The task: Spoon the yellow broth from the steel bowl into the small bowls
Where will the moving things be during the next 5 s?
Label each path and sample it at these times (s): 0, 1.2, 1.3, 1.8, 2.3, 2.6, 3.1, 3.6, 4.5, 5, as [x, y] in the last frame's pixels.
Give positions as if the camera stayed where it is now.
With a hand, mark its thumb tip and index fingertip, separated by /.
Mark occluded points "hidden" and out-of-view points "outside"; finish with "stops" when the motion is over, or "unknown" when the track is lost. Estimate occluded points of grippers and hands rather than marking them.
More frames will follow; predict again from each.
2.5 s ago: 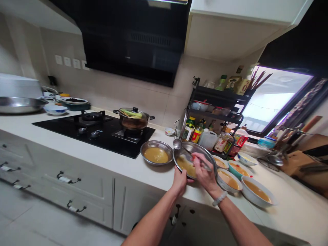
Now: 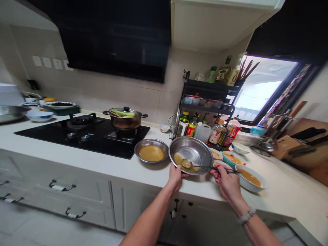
steel ladle with dark handle: [206, 167] [182, 150] [192, 154] [206, 169] [204, 160] [190, 149] [174, 149] [208, 170] [199, 154] [173, 148]
right hand: [215, 163]/[215, 165] [187, 155]/[183, 154] [198, 156]/[194, 154] [215, 166]/[214, 168] [214, 157]/[215, 157] [200, 146]/[201, 146] [182, 155]/[177, 153] [213, 169]/[212, 169] [208, 150]/[209, 151] [179, 150]/[176, 150]

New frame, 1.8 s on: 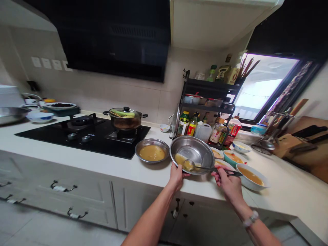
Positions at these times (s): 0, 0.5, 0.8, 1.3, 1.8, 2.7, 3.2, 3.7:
steel ladle with dark handle: [207, 169] [205, 159] [191, 149] [175, 149] [209, 169] [200, 153] [173, 148] [210, 165]
right hand: [216, 166]/[215, 167] [215, 156]/[216, 156] [201, 145]/[202, 146] [183, 154]/[178, 153] [214, 168]/[213, 168] [209, 150]/[210, 150] [179, 149]/[177, 149] [216, 168]/[214, 167]

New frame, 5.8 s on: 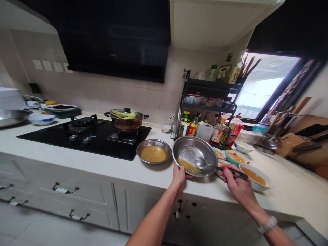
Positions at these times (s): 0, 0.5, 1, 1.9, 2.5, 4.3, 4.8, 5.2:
steel ladle with dark handle: [216, 167] [209, 167] [207, 156] [185, 146] [210, 171] hidden [212, 173] [213, 167]
right hand: [222, 168]/[220, 167] [217, 164]/[219, 165] [217, 153]/[218, 153] [191, 151]/[186, 149] [219, 168]/[217, 169] unknown

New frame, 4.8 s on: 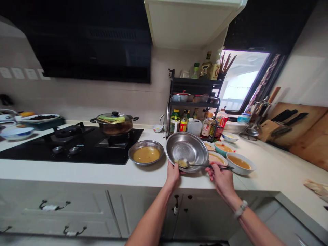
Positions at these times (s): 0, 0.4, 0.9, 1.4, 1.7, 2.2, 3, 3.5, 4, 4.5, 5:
steel ladle with dark handle: [202, 165] [202, 159] [177, 144] [168, 148] [194, 159] [210, 165] [203, 158] [173, 146] [170, 149] [209, 164] [203, 165]
right hand: [210, 161]/[210, 163] [211, 154]/[213, 156] [187, 138]/[188, 139] [177, 155]/[173, 153] [202, 164]/[198, 161] [217, 169]/[214, 166] [211, 153]/[213, 155] [183, 140]/[184, 141] [179, 156]/[174, 154] [214, 171]/[212, 168] [212, 161]/[212, 162]

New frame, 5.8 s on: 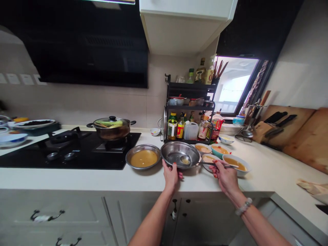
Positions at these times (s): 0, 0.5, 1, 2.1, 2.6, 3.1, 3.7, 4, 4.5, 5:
steel ladle with dark handle: [205, 163] [206, 159] [174, 151] [161, 155] [163, 154] [182, 149] [178, 152] [158, 157] [162, 155] [184, 150]
right hand: [213, 160]/[214, 161] [213, 156]/[214, 157] [181, 147]/[181, 148] [166, 149]/[167, 151] [170, 147]/[172, 149] [189, 143]/[190, 146] [183, 152]/[180, 150] [162, 156]/[161, 157] [169, 148]/[170, 150] [192, 144]/[193, 146]

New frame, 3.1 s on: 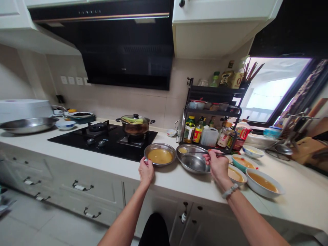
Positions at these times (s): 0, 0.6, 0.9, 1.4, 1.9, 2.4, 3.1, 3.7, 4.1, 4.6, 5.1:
steel ladle with dark handle: [199, 153] [195, 155] [174, 157] [178, 156] [202, 154] [209, 158] [173, 158] [188, 155] [208, 158] [197, 157] [174, 160]
right hand: [208, 148]/[208, 151] [200, 156]/[197, 154] [178, 156]/[177, 157] [185, 150]/[187, 152] [210, 150]/[212, 152] [212, 166]/[209, 163] [179, 154]/[179, 156] [196, 150]/[199, 153] [213, 155]/[213, 157] [203, 161]/[200, 158] [179, 156]/[179, 158]

